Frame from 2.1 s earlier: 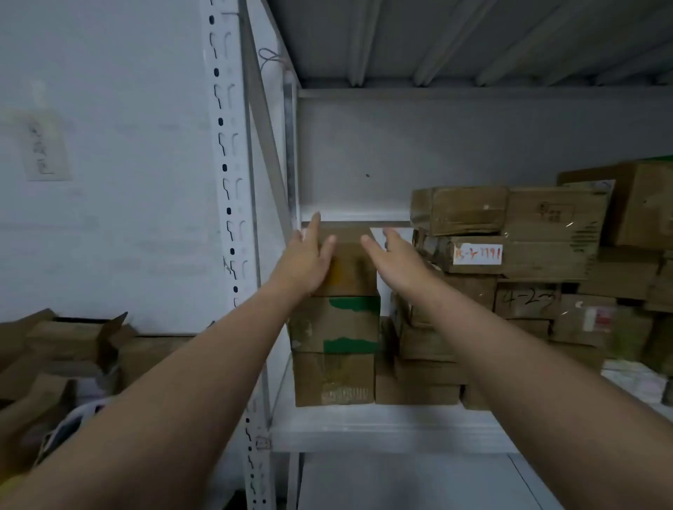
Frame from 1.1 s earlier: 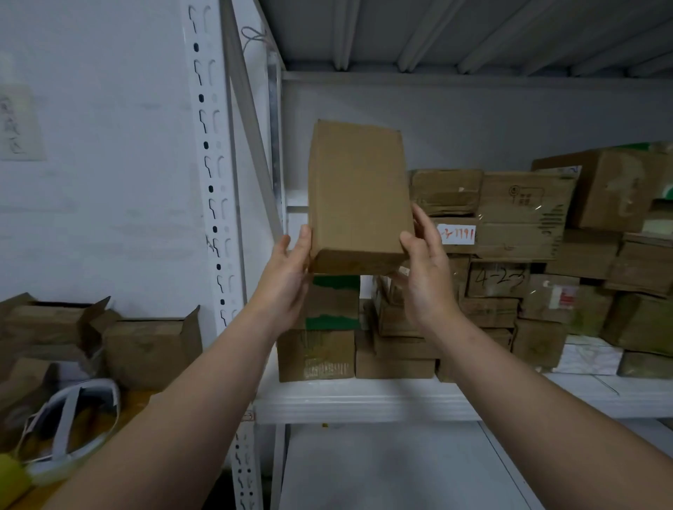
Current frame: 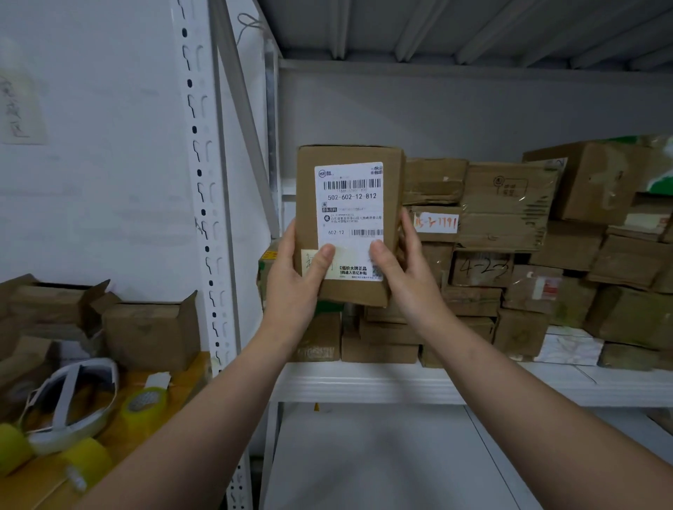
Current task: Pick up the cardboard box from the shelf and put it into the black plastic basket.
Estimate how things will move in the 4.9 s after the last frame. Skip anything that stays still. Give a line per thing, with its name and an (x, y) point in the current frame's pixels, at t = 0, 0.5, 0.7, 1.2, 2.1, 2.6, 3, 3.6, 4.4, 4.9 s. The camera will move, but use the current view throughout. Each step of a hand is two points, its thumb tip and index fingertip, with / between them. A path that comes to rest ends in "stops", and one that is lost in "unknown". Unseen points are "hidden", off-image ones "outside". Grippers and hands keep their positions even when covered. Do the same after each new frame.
brown box with yellow tape: (349, 225) (366, 234) (355, 229) (412, 313) outside outside outside outside outside outside
left hand: (332, 246)/(313, 215) (313, 254)/(313, 232) (304, 253)/(304, 230) (366, 378)/(356, 302) outside outside outside outside outside outside
right hand: (372, 244)/(400, 206) (394, 246)/(397, 225) (390, 238)/(390, 219) (447, 331)/(456, 316) outside outside outside outside outside outside

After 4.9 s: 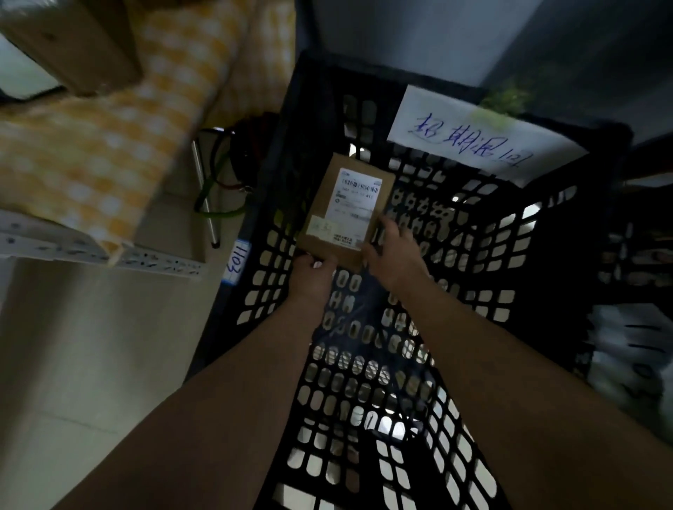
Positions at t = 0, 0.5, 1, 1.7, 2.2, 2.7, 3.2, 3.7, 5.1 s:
left hand: (335, 254)/(327, 257) (280, 63)/outside unknown
right hand: (362, 239)/(382, 213) (513, 58)/(515, 1) unknown

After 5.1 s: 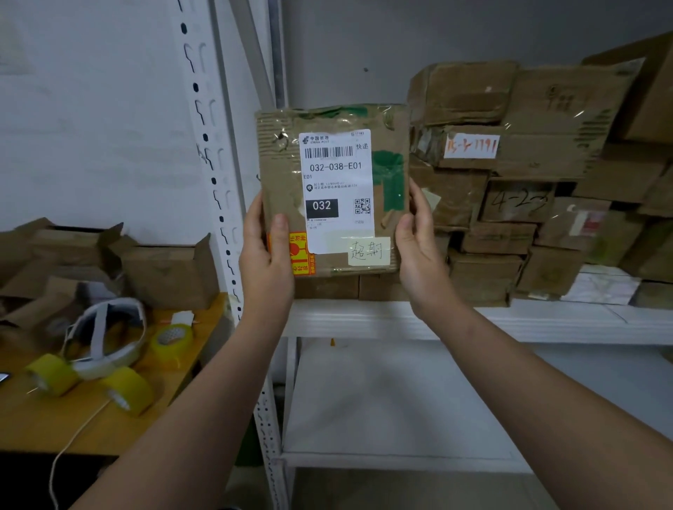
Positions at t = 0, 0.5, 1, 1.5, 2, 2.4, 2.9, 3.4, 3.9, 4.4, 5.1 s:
cardboard box with green tape: (334, 191) (385, 256) (657, 407) outside outside outside outside outside outside outside outside
left hand: (278, 218)/(263, 191) (332, 286)/(311, 255) (585, 413)/(553, 363) outside outside outside outside outside outside outside outside
right hand: (398, 210)/(403, 177) (446, 298)/(460, 266) outside outside outside outside outside outside outside outside outside

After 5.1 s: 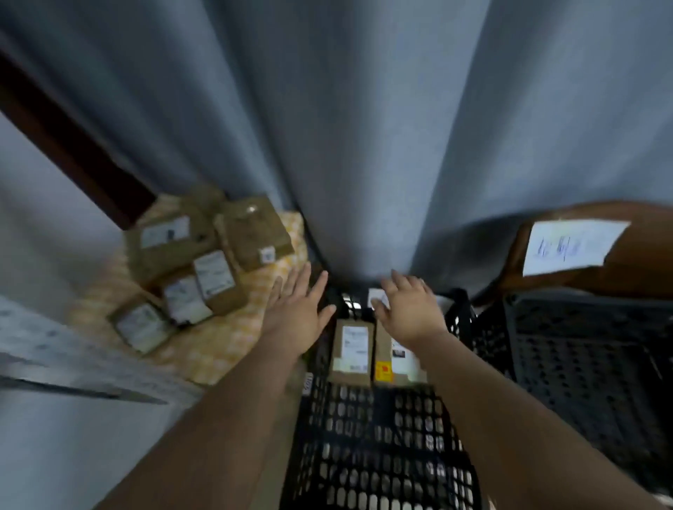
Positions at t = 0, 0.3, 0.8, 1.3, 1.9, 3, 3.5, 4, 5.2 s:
left hand: (333, 297)/(323, 262) (262, 259)/(225, 204) unknown
right hand: (374, 296)/(381, 270) (342, 234)/(339, 182) unknown

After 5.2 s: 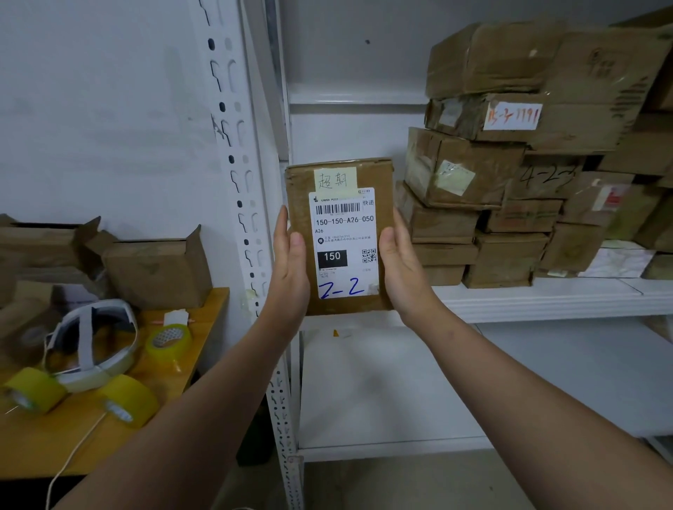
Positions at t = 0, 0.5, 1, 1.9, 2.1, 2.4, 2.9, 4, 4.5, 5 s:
cardboard box marked 2-2: (342, 237) (400, 297) outside outside outside outside outside outside outside outside
left hand: (298, 231)/(290, 204) (376, 297)/(346, 259) outside outside outside outside outside outside outside outside
right hand: (383, 227)/(383, 201) (435, 298)/(448, 253) outside outside outside outside outside outside outside outside

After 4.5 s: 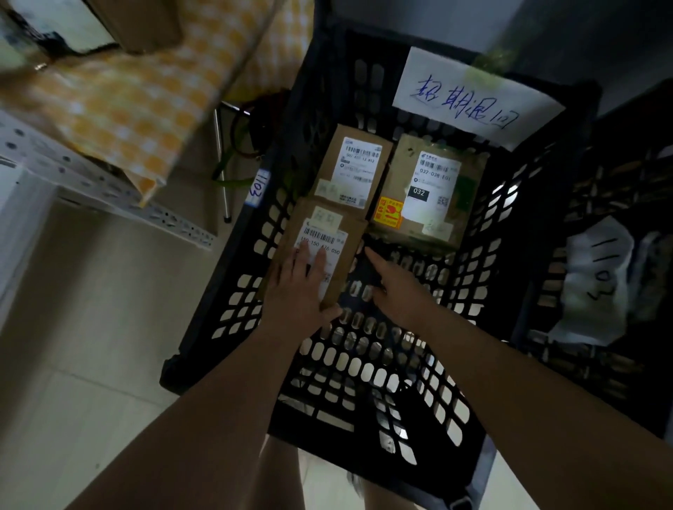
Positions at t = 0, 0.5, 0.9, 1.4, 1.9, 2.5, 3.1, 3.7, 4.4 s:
cardboard box marked 2-2: (319, 250) (317, 267) (317, 267) (317, 267) hidden hidden hidden hidden hidden
left hand: (342, 303)/(320, 242) (297, 220)/(283, 151) unknown
right hand: (371, 289)/(366, 244) (379, 187)/(392, 150) unknown

